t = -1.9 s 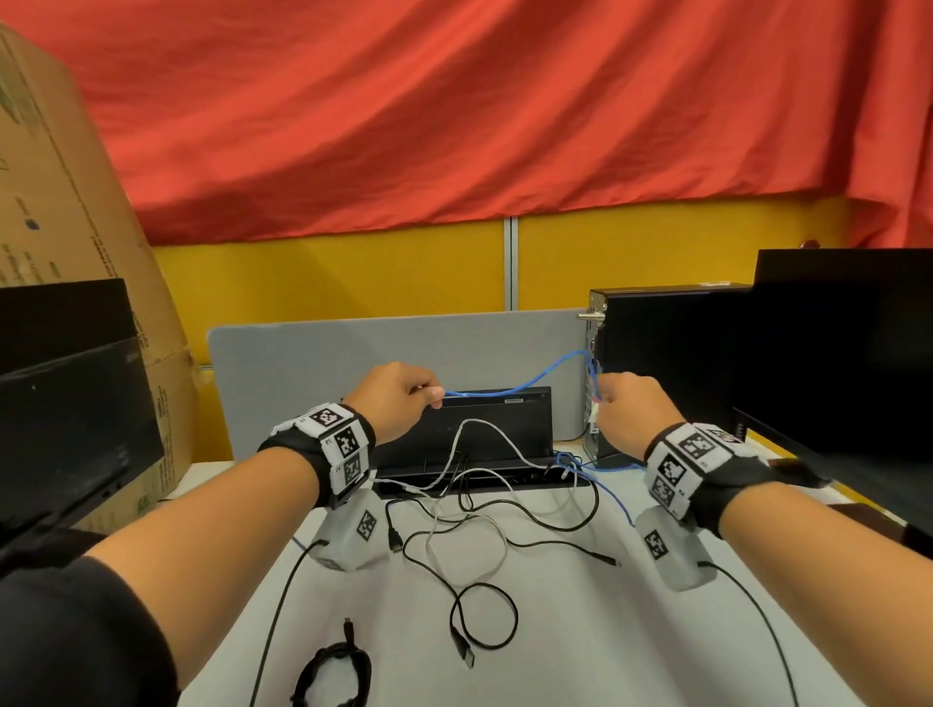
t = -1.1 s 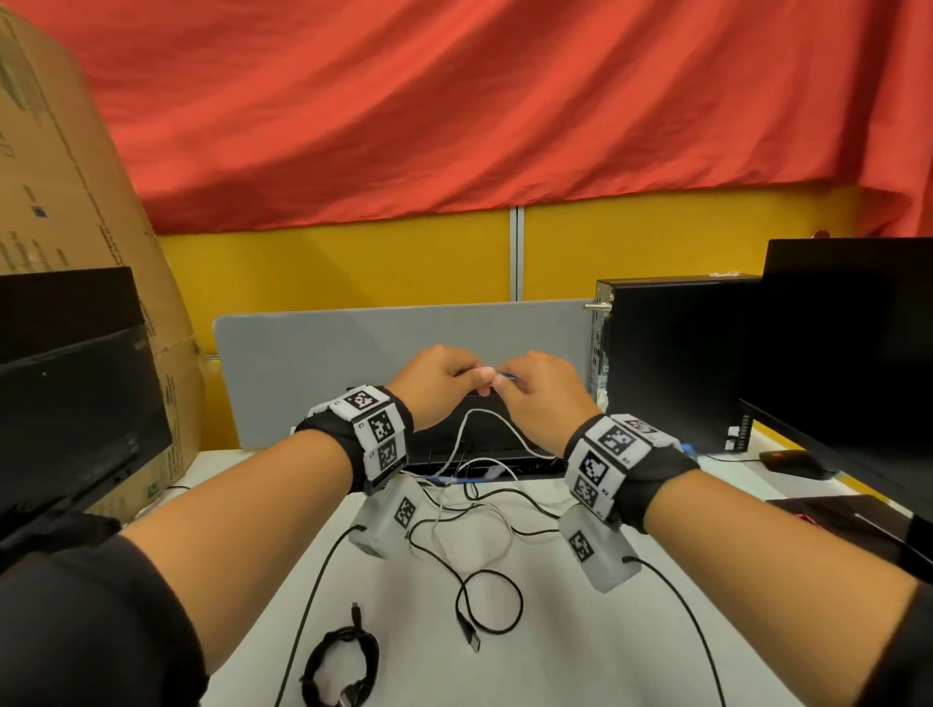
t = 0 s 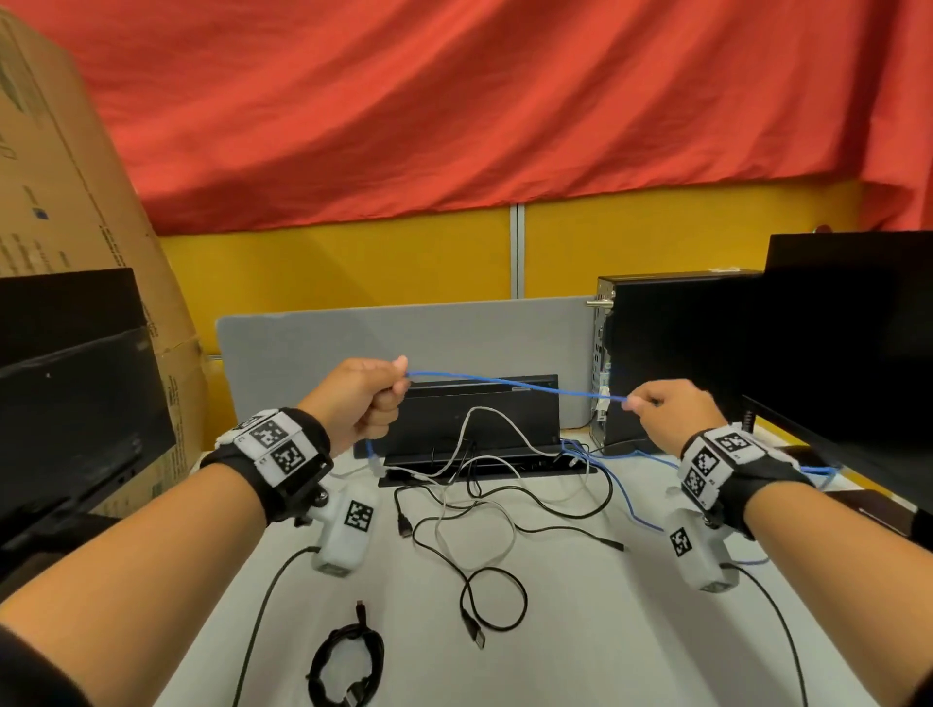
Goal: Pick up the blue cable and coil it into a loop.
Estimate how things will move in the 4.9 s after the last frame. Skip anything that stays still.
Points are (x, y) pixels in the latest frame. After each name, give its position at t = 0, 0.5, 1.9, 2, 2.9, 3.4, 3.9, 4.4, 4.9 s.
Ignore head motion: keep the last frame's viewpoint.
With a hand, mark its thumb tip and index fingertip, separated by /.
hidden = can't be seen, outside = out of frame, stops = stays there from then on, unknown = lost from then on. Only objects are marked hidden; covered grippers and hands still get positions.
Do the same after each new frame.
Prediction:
blue ethernet cable: (561, 392) (501, 478) (473, 431) (475, 433) (507, 445) (458, 421) (478, 442) (501, 436) (484, 404)
left hand: (406, 359)/(399, 389) (407, 371)/(400, 348) (469, 387)/(483, 373) (478, 396)/(496, 389) (502, 420)/(532, 428) (454, 374)/(470, 369) (483, 420)/(510, 421) (496, 420)/(523, 423) (458, 371)/(496, 378)
right hand: (628, 397)/(624, 413) (560, 521)/(563, 547) (488, 480)/(502, 510) (493, 477)/(508, 500) (522, 394)/(508, 401) (477, 467)/(482, 503) (492, 398)/(503, 422) (508, 390)/(502, 422) (509, 416)/(492, 426)

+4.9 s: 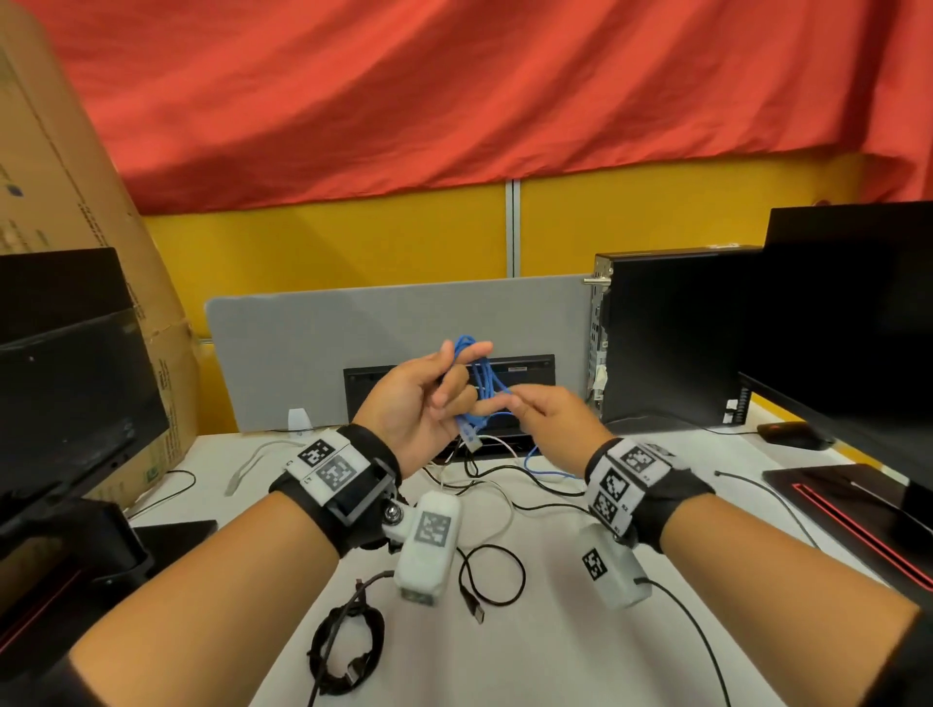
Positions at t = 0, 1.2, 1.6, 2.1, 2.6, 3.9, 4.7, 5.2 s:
blue ethernet cable: (481, 382) (484, 398) (467, 379) (444, 382) (457, 371) (456, 431) (449, 425) (459, 428)
left hand: (454, 349)/(493, 356) (483, 377)/(507, 385) (453, 334)/(491, 349) (451, 357)/(466, 357) (469, 392)/(471, 396) (461, 381)/(429, 414) (424, 367)/(421, 408) (440, 375)/(439, 414)
right hand: (506, 394)/(489, 405) (510, 354)/(492, 353) (491, 424)/(488, 435) (481, 426)/(459, 424) (505, 416)/(495, 408) (556, 372)/(541, 374) (557, 423)/(550, 412) (476, 398)/(455, 389)

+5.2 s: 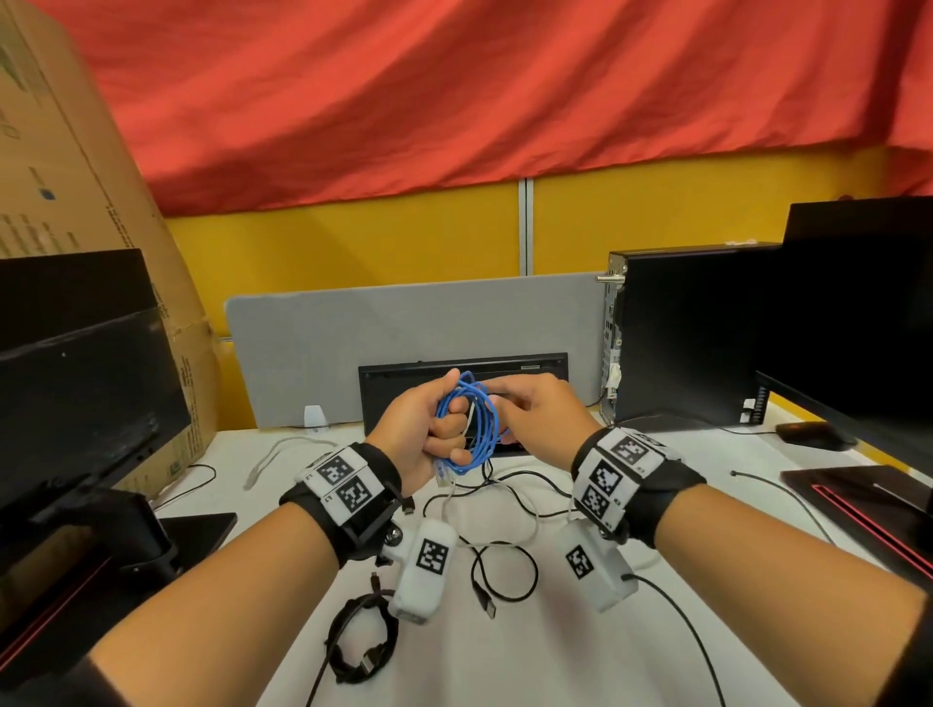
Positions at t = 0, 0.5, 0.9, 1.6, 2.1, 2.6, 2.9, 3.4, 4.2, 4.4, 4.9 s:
blue ethernet cable: (472, 424) (484, 424) (489, 425) (499, 431) (496, 441) (462, 434) (481, 426) (508, 409) (503, 414) (500, 415) (497, 422)
left hand: (454, 372)/(453, 410) (465, 377)/(466, 414) (475, 375)/(475, 413) (485, 370)/(494, 408) (484, 397)/(480, 426) (452, 386)/(454, 419) (459, 372)/(467, 401) (472, 355)/(488, 386) (479, 357)/(490, 397) (481, 361)/(488, 399) (480, 369)/(486, 405)
right hand: (489, 395)/(468, 385) (495, 415)/(469, 378) (499, 405)/(500, 418) (504, 367)/(506, 396) (526, 365)/(504, 382) (517, 390)/(515, 404) (528, 388)/(519, 393) (512, 393)/(492, 395) (499, 397)/(501, 404) (496, 416)/(500, 427) (497, 414)/(518, 427)

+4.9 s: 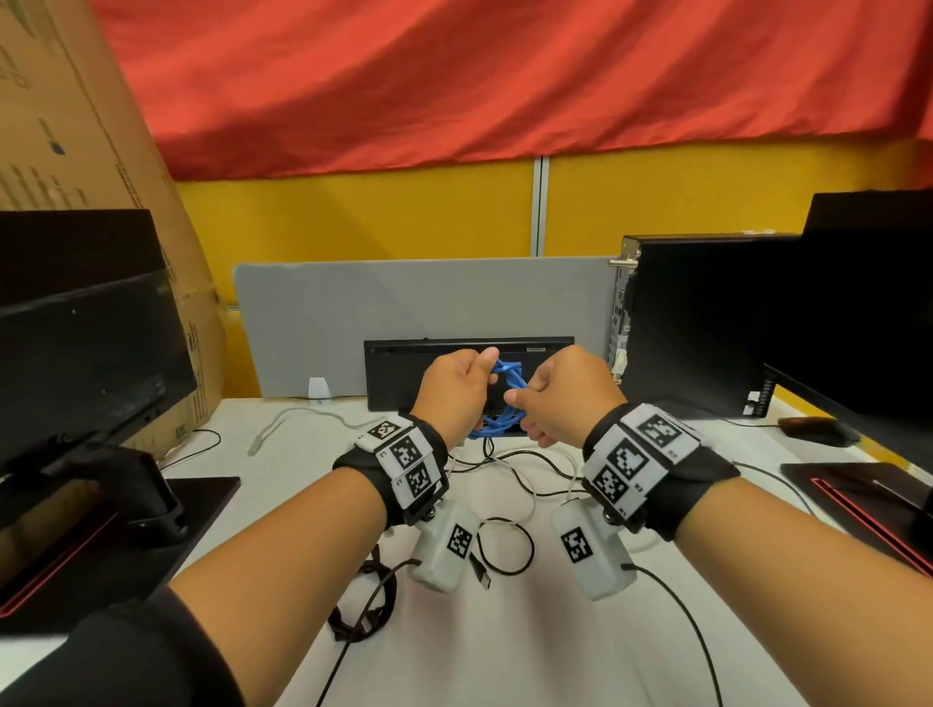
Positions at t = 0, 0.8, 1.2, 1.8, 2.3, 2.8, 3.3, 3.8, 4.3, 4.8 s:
blue ethernet cable: (503, 398) (495, 391) (495, 389) (490, 391) (501, 377) (508, 375) (509, 384) (509, 399) (499, 400) (479, 412)
left hand: (489, 344)/(493, 381) (476, 335)/(479, 371) (475, 336)/(480, 370) (465, 338)/(475, 371) (464, 329)/(484, 356) (474, 330)/(497, 355) (480, 340)/(509, 365) (494, 349)/(517, 376) (486, 351)/(495, 378) (494, 371)/(480, 391)
right hand: (504, 390)/(523, 404) (523, 361)/(514, 374) (526, 360)/(513, 375) (529, 373)/(535, 396) (520, 370)/(503, 371) (521, 369)/(518, 341) (507, 396)/(492, 353) (524, 383)/(500, 371) (530, 389)/(535, 383) (544, 365)/(536, 373)

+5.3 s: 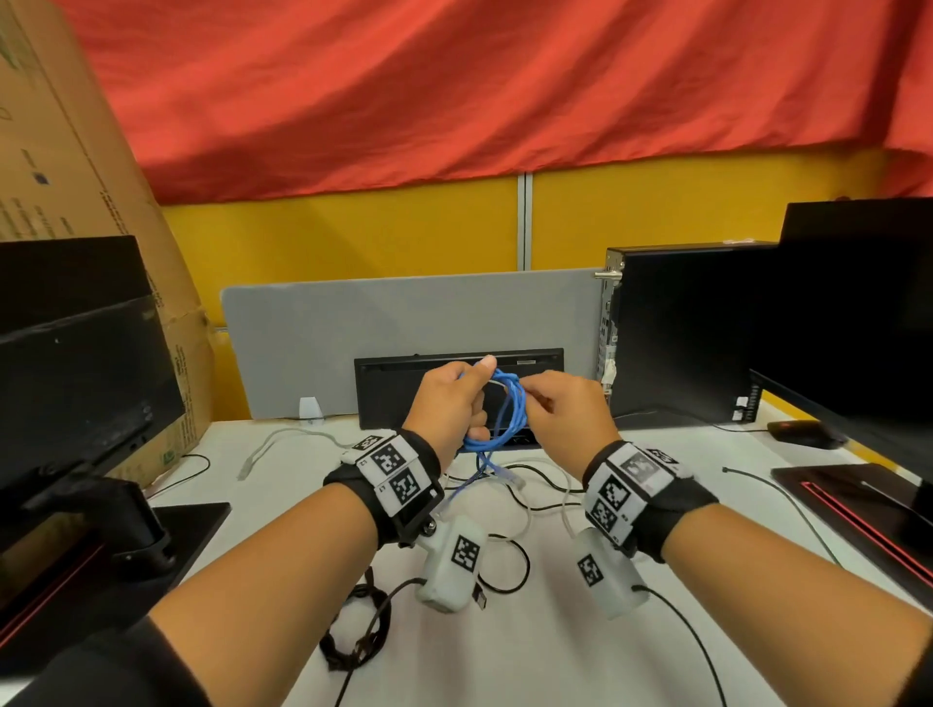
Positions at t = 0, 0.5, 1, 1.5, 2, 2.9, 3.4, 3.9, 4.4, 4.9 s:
blue ethernet cable: (499, 411) (501, 411) (499, 410) (487, 406) (481, 407) (500, 395) (508, 408) (497, 407) (492, 397) (506, 385)
left hand: (489, 358)/(485, 376) (492, 360)/(491, 390) (494, 365)/(492, 392) (475, 357)/(471, 381) (467, 357)/(465, 381) (476, 352)/(497, 370) (490, 367)/(507, 384) (475, 365)/(489, 382) (470, 384)/(479, 398) (482, 383)/(496, 399)
right hand: (518, 389)/(504, 394) (507, 401)/(492, 405) (506, 407)/(518, 422) (519, 393)/(509, 400) (525, 397)/(513, 395) (511, 379)/(511, 345) (508, 407)/(498, 378) (525, 424)/(525, 423) (535, 403)/(538, 407) (532, 397)/(529, 395)

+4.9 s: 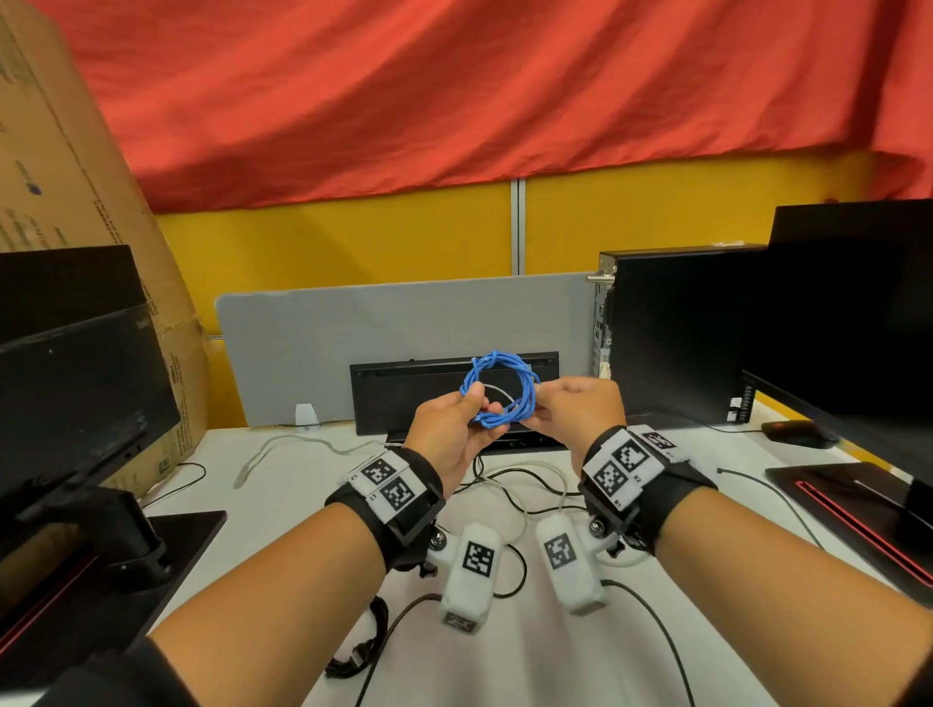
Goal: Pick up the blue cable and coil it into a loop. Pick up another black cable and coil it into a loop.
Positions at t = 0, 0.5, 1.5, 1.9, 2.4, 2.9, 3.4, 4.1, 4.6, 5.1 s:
blue ethernet cable: (500, 389) (494, 393) (432, 391) (442, 400) (398, 427) (340, 480) (371, 551) (350, 583) (345, 572) (340, 561)
loose black USB cable: (512, 550) (512, 550) (512, 550) (512, 550) (512, 550) (512, 550) (512, 550) (512, 550) (422, 590) (516, 593)
left hand: (476, 388)/(490, 404) (477, 396)/(494, 405) (425, 407)/(432, 402) (424, 402)/(435, 408) (386, 431)/(401, 435) (342, 487)/(342, 494) (359, 553)/(355, 567) (341, 574)/(307, 587) (441, 533)/(442, 535) (501, 583)/(496, 581)
right hand: (526, 401)/(523, 399) (515, 390)/(513, 391) (515, 430)/(499, 405) (451, 414)/(445, 421) (407, 426)/(411, 448) (362, 468)/(350, 485) (397, 567)/(384, 565) (434, 570)/(443, 575) (491, 574)/(514, 560) (519, 599)/(527, 577)

